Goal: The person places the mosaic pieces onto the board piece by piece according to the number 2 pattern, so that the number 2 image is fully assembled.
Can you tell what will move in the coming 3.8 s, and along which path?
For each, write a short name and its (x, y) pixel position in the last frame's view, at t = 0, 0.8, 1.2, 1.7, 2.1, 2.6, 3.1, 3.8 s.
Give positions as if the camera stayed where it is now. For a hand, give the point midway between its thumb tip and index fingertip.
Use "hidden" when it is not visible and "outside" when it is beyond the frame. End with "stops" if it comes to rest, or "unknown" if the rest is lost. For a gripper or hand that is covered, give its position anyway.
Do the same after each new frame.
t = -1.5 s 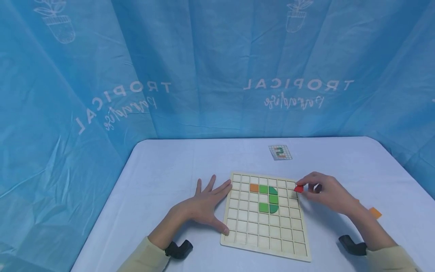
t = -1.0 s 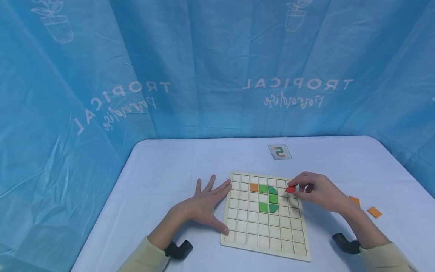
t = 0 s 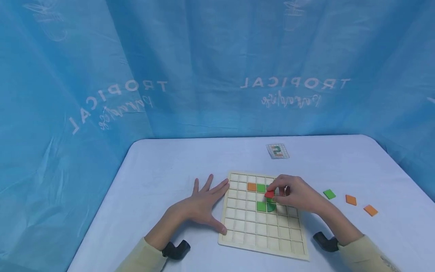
red quarter-circle mosaic tile: (270, 194) (256, 200) (252, 204) stops
right hand: (265, 194) (250, 200) (246, 205) (245, 207) (246, 207) (250, 203) (259, 198) (274, 195)

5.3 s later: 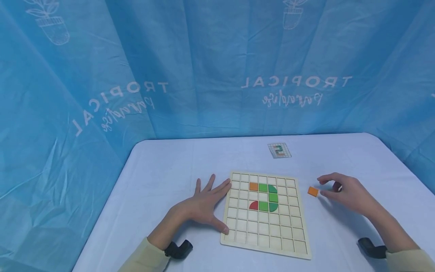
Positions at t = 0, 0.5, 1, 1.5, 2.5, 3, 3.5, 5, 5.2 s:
green square mosaic tile: (332, 193) (332, 193) (333, 193) (331, 192) (318, 189) (306, 191) (293, 194) (260, 205) (258, 209)
right hand: (313, 186) (321, 188) (325, 193) (324, 192) (310, 188) (299, 190) (286, 194) (254, 206) (250, 209)

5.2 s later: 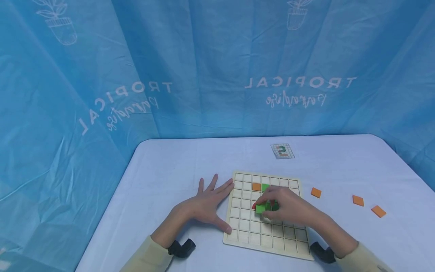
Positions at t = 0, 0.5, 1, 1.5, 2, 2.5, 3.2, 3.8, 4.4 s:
right hand: (253, 209) (249, 216) (249, 216) (255, 211) (273, 199) (287, 192) (303, 187) (309, 193) (308, 194)

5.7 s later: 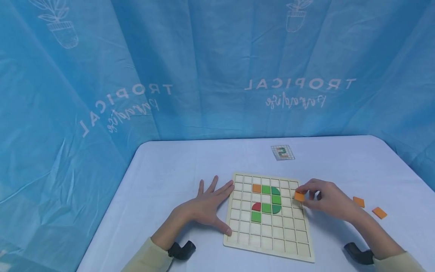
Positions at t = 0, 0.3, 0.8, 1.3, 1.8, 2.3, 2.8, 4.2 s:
orange square mosaic tile: (299, 197) (294, 199) (286, 205) (278, 210) (268, 216) (260, 223) (256, 228) (256, 229)
right hand: (293, 196) (288, 199) (281, 204) (271, 210) (261, 216) (253, 222) (251, 228) (273, 219)

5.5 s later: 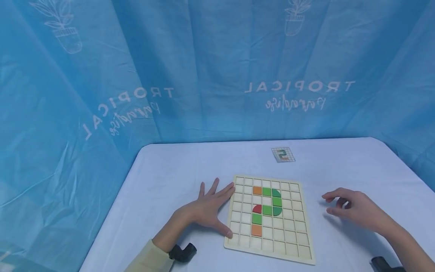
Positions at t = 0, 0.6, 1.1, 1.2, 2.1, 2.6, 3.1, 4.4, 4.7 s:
orange square mosaic tile: (359, 202) (359, 202) (359, 202) (359, 202) (357, 204) (346, 204) (333, 206) (302, 214) (294, 219)
right hand: (317, 202) (331, 199) (345, 197) (346, 197) (346, 203) (334, 204) (322, 205) (294, 214) (285, 219)

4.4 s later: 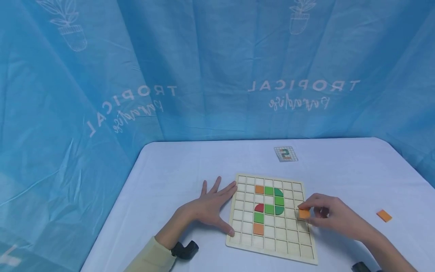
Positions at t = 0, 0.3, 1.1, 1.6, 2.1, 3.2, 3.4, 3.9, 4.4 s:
orange square mosaic tile: (304, 214) (296, 219) (281, 223) (274, 225) (270, 227) (269, 231) stops
right hand: (296, 214) (287, 218) (272, 223) (265, 225) (261, 228) (263, 230) (268, 226) (287, 215) (306, 208)

